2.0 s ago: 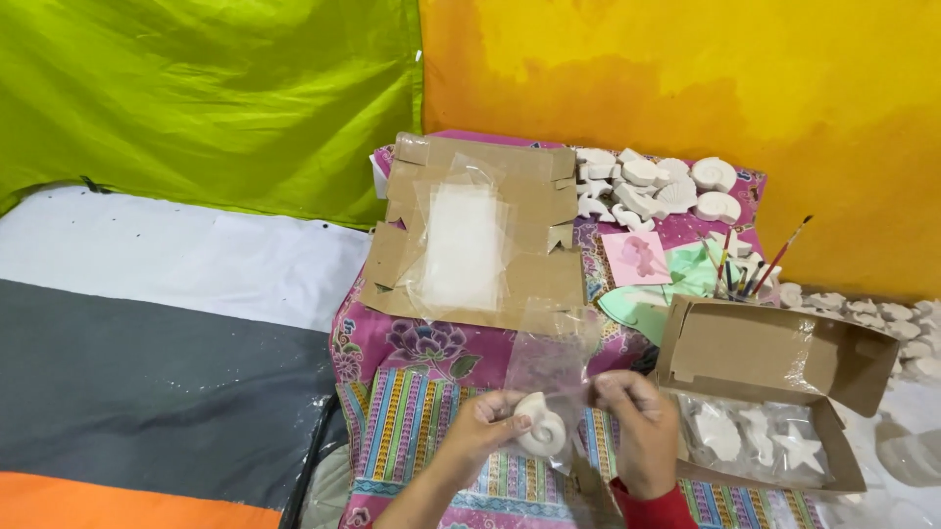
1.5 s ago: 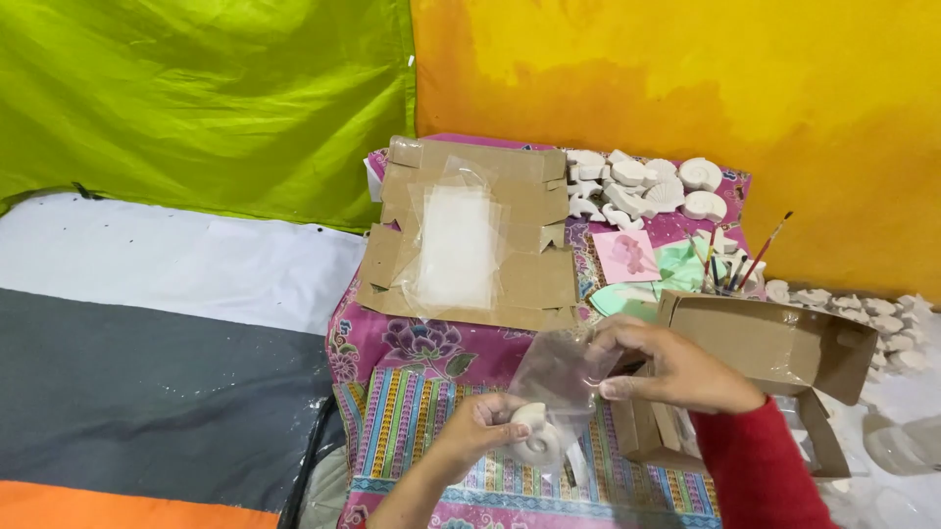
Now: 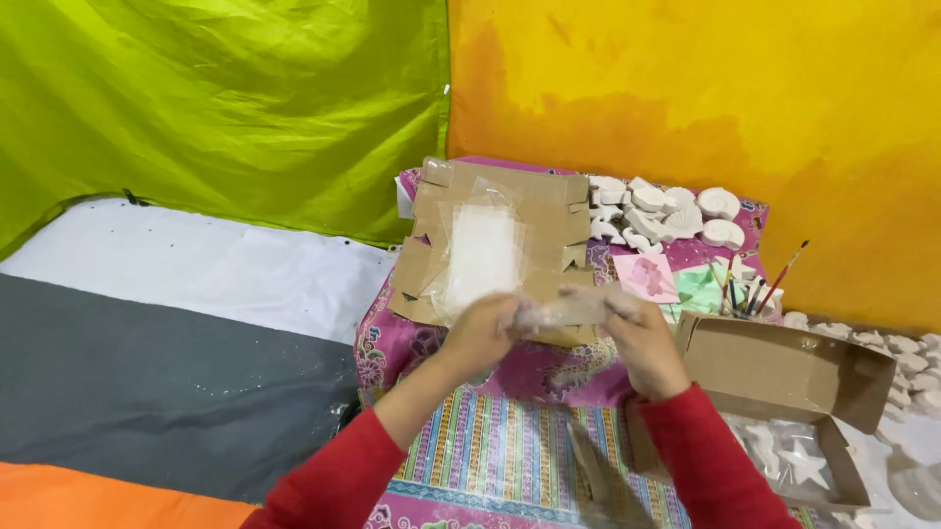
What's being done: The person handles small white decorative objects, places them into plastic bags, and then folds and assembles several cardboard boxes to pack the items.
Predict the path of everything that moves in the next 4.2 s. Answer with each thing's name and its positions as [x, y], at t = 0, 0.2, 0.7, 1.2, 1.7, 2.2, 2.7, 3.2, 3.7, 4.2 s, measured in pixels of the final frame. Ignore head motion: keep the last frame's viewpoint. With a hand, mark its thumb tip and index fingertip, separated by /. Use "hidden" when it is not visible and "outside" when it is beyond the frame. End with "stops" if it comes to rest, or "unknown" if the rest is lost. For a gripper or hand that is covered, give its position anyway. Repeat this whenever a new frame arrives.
white spiral shell in clear plastic bag: [556, 313] [530, 257] [514, 268] [515, 272] [517, 275] [518, 275] [519, 275] [523, 289] [527, 279] [525, 278]
left hand: [533, 336]/[530, 314] [507, 267]/[513, 252] [497, 325]/[511, 309] [502, 340]/[514, 323] [494, 316]/[494, 291] [493, 316]/[500, 310] [497, 315]/[498, 308] [504, 273]/[498, 282] [509, 266]/[500, 272] [508, 331]/[503, 307]
right hand: [585, 304]/[568, 297] [556, 277]/[540, 258] [546, 348]/[544, 310] [542, 356]/[538, 317] [547, 319]/[550, 294] [541, 323]/[539, 321] [537, 324]/[538, 317] [542, 287]/[548, 291] [534, 284]/[538, 294] [533, 336]/[531, 301]

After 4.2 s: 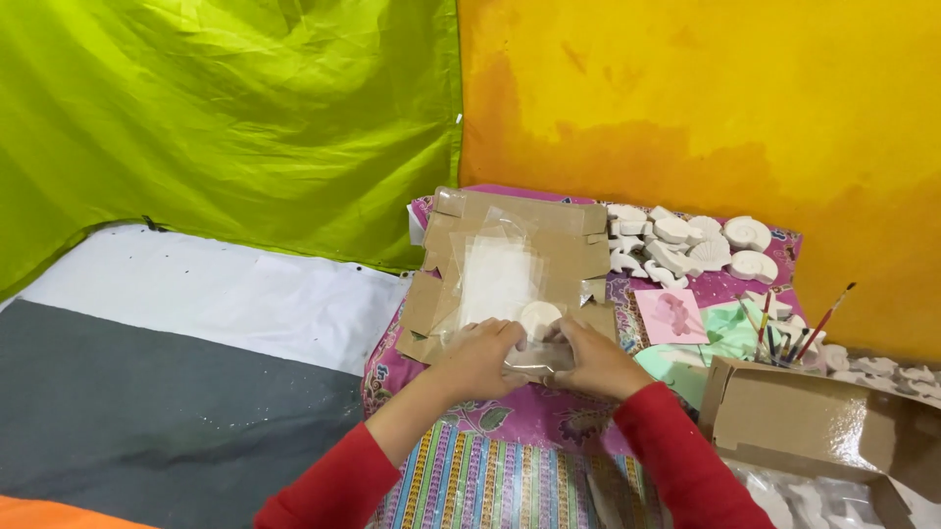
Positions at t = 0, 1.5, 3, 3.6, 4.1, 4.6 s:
left hand: [522, 380]/[516, 354] [481, 407]/[522, 361] [504, 355]/[499, 336] [506, 379]/[508, 360] [523, 322]/[517, 328] [525, 323]/[519, 326]
right hand: [549, 385]/[547, 344] [561, 418]/[538, 360] [552, 365]/[561, 350] [548, 387]/[555, 375] [567, 331]/[567, 334] [561, 332]/[566, 332]

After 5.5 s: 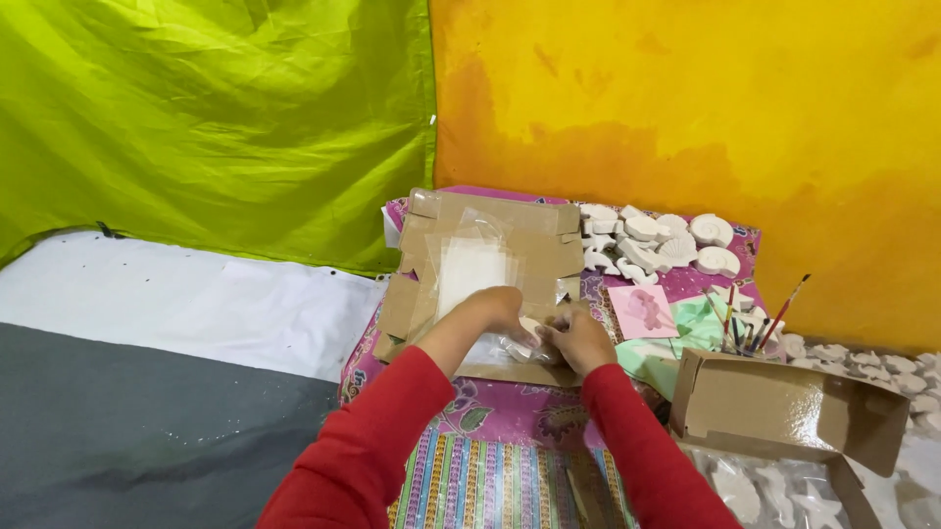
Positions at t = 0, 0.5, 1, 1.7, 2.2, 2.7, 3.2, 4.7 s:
white spiral shell in clear plastic bag: [531, 332] [537, 329] [606, 497] outside [686, 482] [671, 491] [675, 483] [675, 483]
left hand: [531, 349]/[515, 320] [537, 345]/[523, 317] [591, 470]/[597, 482] [673, 509]/[658, 453] [688, 504]/[652, 438] [687, 501]/[653, 441] [677, 502]/[646, 435] [639, 462]/[641, 449]
right hand: [534, 333]/[543, 333] [545, 337]/[552, 332] [632, 472]/[615, 426] outside [697, 481]/[707, 463] [680, 475]/[687, 471] [825, 479]/[831, 471] [847, 432]/[838, 417]

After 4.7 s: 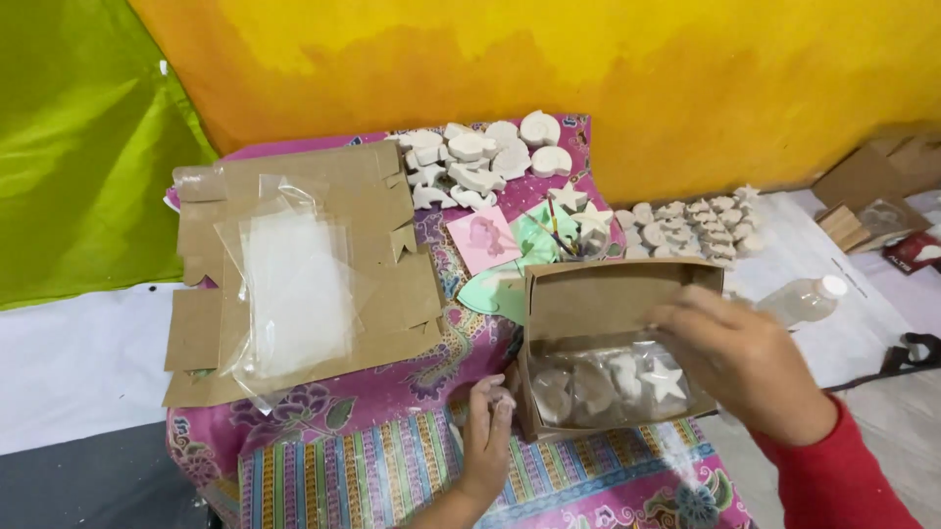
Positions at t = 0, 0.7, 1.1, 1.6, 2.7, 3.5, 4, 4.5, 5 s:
assembled brown cardboard box: [617, 348] [617, 348] [636, 344] [635, 350] [628, 361] stops
left hand: [503, 401]/[508, 383] [536, 323]/[503, 279] [553, 347]/[556, 317] [542, 339]/[554, 327] [600, 265]/[566, 212] [571, 276]/[558, 209] [603, 265]/[568, 212] [606, 262]/[570, 221] [583, 272]/[548, 205]
right hand: [659, 326]/[648, 316] [647, 264]/[645, 253] [590, 234]/[579, 237] [595, 239]/[564, 242] [595, 255]/[583, 255] [577, 255]/[583, 252] [575, 265]/[580, 258] [580, 244]/[580, 240] [647, 211]/[653, 193]

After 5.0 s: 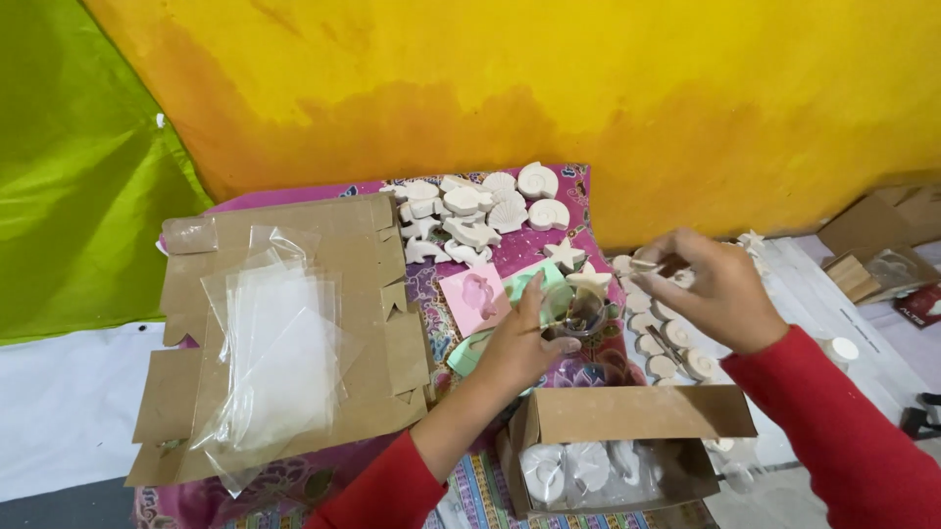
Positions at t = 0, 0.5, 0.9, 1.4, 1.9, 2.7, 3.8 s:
assembled brown cardboard box: [625, 444] [625, 444] [621, 472] [617, 488] [616, 496] [617, 515] outside
stack of clear plastic bags: [276, 353] [276, 353] [276, 353] [276, 353] [276, 353] [276, 353] [272, 333]
left hand: [575, 348]/[541, 274] [498, 419]/[490, 394] [537, 483]/[522, 418] outside/[560, 492] outside/[548, 498] [551, 505]/[502, 457] [339, 399]/[315, 362]
right hand: [643, 290]/[648, 271] [640, 465]/[637, 448] [712, 480]/[759, 445] [686, 528]/[692, 473] [681, 523]/[682, 488] [679, 467]/[695, 431] [398, 426]/[400, 432]

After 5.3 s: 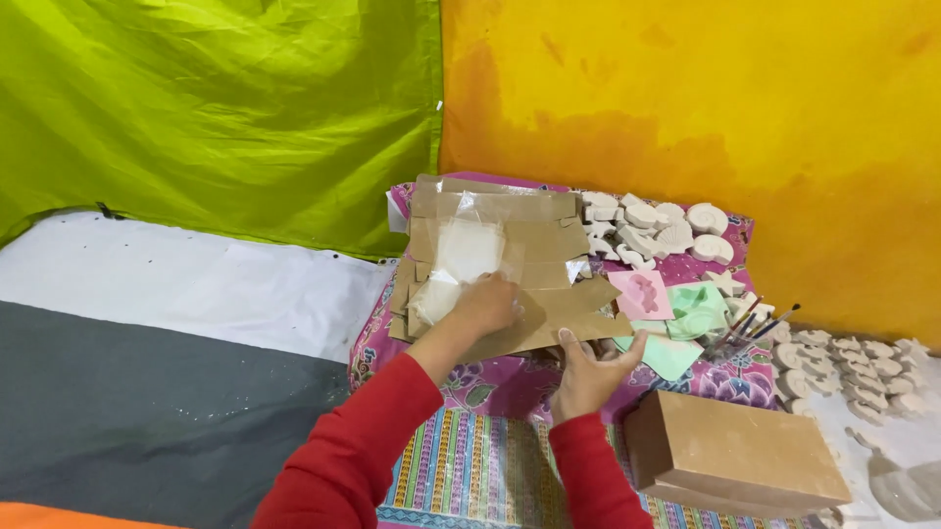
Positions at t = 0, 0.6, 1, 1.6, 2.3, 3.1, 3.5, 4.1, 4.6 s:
flat cardboard box blank: [515, 275] [521, 274] [562, 262] [574, 260] [722, 211] [647, 329] [562, 445] [438, 457] outside
stack of clear plastic bags: [465, 264] [468, 264] [500, 224] [486, 218] [487, 269] [510, 261] [524, 256] stops
white adhesive backing strips: [585, 471] [585, 471] [585, 471] [585, 471] [585, 471] hidden hidden [602, 428] hidden
left hand: [517, 310]/[514, 299] [501, 299]/[506, 295] [487, 276]/[491, 268] [478, 262]/[474, 217] [504, 315]/[508, 309] [502, 357]/[490, 321] [404, 460]/[399, 428] [312, 527]/[301, 518] [447, 509]/[449, 479]
right hand: [558, 330]/[647, 329] [541, 343]/[569, 326] [590, 342]/[622, 313] [605, 348]/[635, 317] [723, 344]/[743, 347] [689, 486]/[694, 512] outside/[677, 507] [607, 458]/[599, 438] outside

